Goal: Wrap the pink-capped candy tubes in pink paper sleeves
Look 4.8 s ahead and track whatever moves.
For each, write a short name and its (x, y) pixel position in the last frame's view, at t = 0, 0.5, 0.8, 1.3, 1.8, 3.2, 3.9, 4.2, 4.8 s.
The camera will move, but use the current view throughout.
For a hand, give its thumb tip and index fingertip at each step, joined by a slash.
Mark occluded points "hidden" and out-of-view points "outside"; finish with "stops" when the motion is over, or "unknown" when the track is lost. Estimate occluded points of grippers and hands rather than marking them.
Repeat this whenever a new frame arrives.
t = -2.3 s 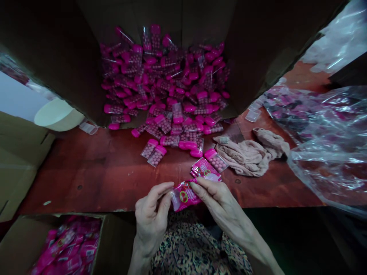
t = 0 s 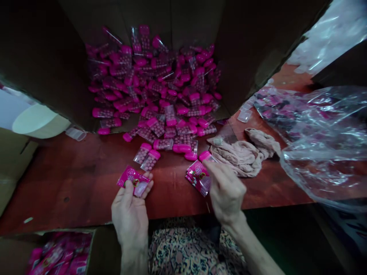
pink printed sleeve: (133, 182) (143, 177) (138, 175) (152, 172) (162, 171) (168, 176) (173, 175) (169, 175) (171, 186)
pink-capped candy tube: (192, 151) (187, 150) (185, 168) (174, 192) (177, 193) (180, 195) (181, 195) (179, 195) (183, 204)
left hand: (137, 177)/(141, 176) (141, 176)/(146, 172) (136, 174)/(140, 172) (152, 173)/(158, 171) (163, 172)/(170, 172) (175, 182)/(186, 183) (182, 188)/(190, 185) (167, 183)/(180, 180) (175, 202)/(187, 195)
right hand: (209, 170)/(196, 161) (195, 152)/(183, 149) (187, 172)/(182, 170) (176, 192)/(174, 200) (179, 190)/(177, 201) (177, 198)/(172, 193) (184, 197)/(176, 200) (180, 196)/(175, 197) (183, 209)/(178, 214)

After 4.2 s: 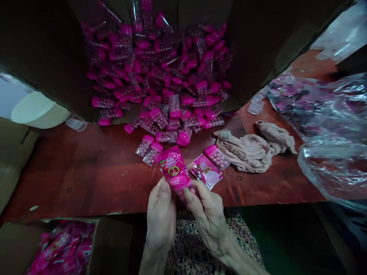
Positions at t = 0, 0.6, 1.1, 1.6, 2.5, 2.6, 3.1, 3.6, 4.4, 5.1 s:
pink printed sleeve: (174, 169) (175, 180) (172, 186) (172, 180) (164, 167) (165, 169) (150, 174) (161, 176) (152, 184) (152, 166)
pink-capped candy tube: (183, 189) (187, 197) (183, 205) (179, 204) (169, 192) (169, 188) (166, 193) (175, 204) (173, 203) (183, 180)
left hand: (171, 177)/(185, 174) (180, 198)/(193, 191) (170, 203)/(184, 203) (175, 208)/(179, 196) (164, 187)/(167, 183) (163, 188)/(165, 182) (168, 196)/(158, 181) (164, 191)/(178, 188) (146, 178)/(157, 176) (152, 163)/(153, 164)
right hand: (185, 191)/(179, 191) (189, 205)/(183, 210) (185, 214)/(181, 226) (193, 221)/(190, 183) (169, 210)/(172, 182) (172, 207)/(172, 184) (171, 212)/(172, 191) (172, 219)/(168, 215) (168, 210)/(161, 194) (177, 181)/(177, 172)

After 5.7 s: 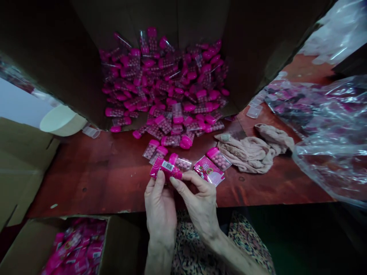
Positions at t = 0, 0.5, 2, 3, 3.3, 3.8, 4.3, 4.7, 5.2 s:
pink printed sleeve: (166, 169) (168, 173) (167, 188) (171, 192) (173, 193) (170, 196) (170, 194) (170, 191) (165, 192)
pink-capped candy tube: (180, 162) (180, 162) (180, 162) (182, 156) (177, 167) (180, 171) (183, 173) (185, 172) (179, 178)
left hand: (162, 169)/(163, 171) (164, 171)/(164, 170) (168, 189)/(166, 191) (172, 192)/(170, 193) (172, 191)/(170, 195) (167, 188)/(167, 192) (166, 186)/(166, 187) (165, 185)/(164, 184) (168, 185)/(165, 182)
right hand: (172, 179)/(172, 181) (179, 175)/(176, 175) (167, 182)/(162, 176) (173, 152)/(179, 150) (168, 165)/(174, 163) (172, 168)/(178, 167) (175, 168)/(180, 169) (177, 166)/(182, 169) (171, 172)/(176, 173)

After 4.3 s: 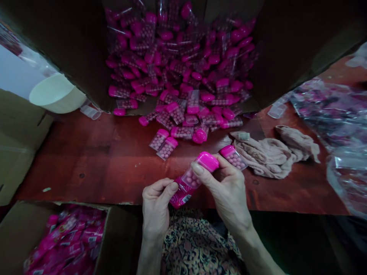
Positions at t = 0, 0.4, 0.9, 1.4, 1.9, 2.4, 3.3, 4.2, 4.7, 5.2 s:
pink printed sleeve: (181, 192) (182, 189) (177, 189) (174, 184) (174, 185) (180, 185) (185, 197) (191, 197) (188, 197) (188, 199)
pink-capped candy tube: (199, 170) (201, 170) (193, 176) (189, 172) (184, 182) (186, 183) (187, 190) (188, 192) (186, 193) (186, 196)
left hand: (177, 182)/(176, 183) (177, 182)/(175, 180) (181, 182)/(176, 178) (181, 177)/(177, 172) (183, 181)/(178, 175) (186, 184)/(184, 176) (182, 179)/(179, 168) (182, 179)/(179, 175) (181, 179)/(178, 177) (182, 180)/(177, 180)
right hand: (193, 165)/(198, 167) (195, 163)/(199, 166) (186, 169)/(191, 170) (190, 172)/(194, 153) (186, 187)/(192, 167) (192, 185)/(191, 169) (190, 184)/(188, 169) (196, 182)/(191, 184) (197, 181)/(191, 187) (195, 178)/(192, 186)

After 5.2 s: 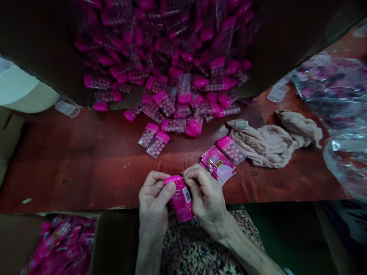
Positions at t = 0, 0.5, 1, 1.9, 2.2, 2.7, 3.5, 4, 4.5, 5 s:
pink printed sleeve: (181, 202) (184, 212) (175, 223) (186, 208) (189, 206) (191, 207) (214, 226) (234, 244) (229, 237) (221, 225)
pink-capped candy tube: (179, 197) (182, 206) (175, 216) (183, 204) (187, 203) (191, 206) (214, 228) (233, 247) (228, 238) (221, 228)
left hand: (174, 181)/(169, 180) (176, 186)/(174, 182) (171, 191)/(178, 193) (173, 191)/(172, 187) (179, 200)/(180, 198) (188, 204)/(191, 201) (199, 226)/(208, 230) (210, 239)/(219, 251) (203, 232)/(214, 241) (193, 220)/(201, 227)
right hand: (188, 177)/(185, 186) (193, 185)/(190, 198) (191, 188)/(188, 187) (189, 200)/(187, 190) (188, 207)/(180, 194) (195, 211)/(181, 200) (210, 223)/(206, 218) (227, 239)/(222, 231) (225, 222)/(219, 215) (216, 209)/(214, 206)

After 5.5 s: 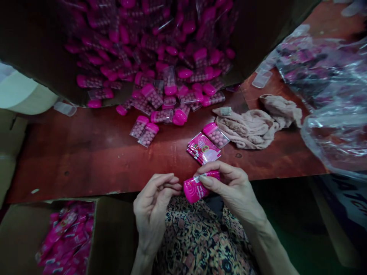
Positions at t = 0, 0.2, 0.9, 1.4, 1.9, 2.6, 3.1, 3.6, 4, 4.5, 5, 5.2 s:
pink printed sleeve: (202, 186) (197, 184) (186, 191) (190, 193) (195, 193) (188, 196) (185, 196) (196, 231) (192, 223) (194, 218) stops
pink-capped candy tube: (201, 186) (196, 185) (185, 189) (188, 191) (193, 192) (186, 194) (184, 191) (195, 222) (190, 216) (194, 214) stops
left hand: (171, 186)/(174, 178) (188, 191)/(188, 182) (173, 188)/(173, 188) (171, 191)/(174, 199) (174, 193)/(177, 203) (178, 187)/(178, 179) (190, 198)/(184, 180) (193, 208)/(200, 201) (189, 206)/(196, 196) (189, 198)/(201, 200) (189, 190)/(202, 211) (187, 188)/(203, 206)
right hand: (200, 178)/(200, 173) (194, 181)/(194, 176) (185, 181)/(185, 180) (185, 181)/(184, 182) (191, 184)/(190, 182) (178, 199)/(177, 189) (189, 193)/(182, 186) (195, 209)/(183, 207) (193, 204)/(181, 202) (213, 178)/(203, 192) (209, 185)/(202, 195) (199, 195)/(198, 197)

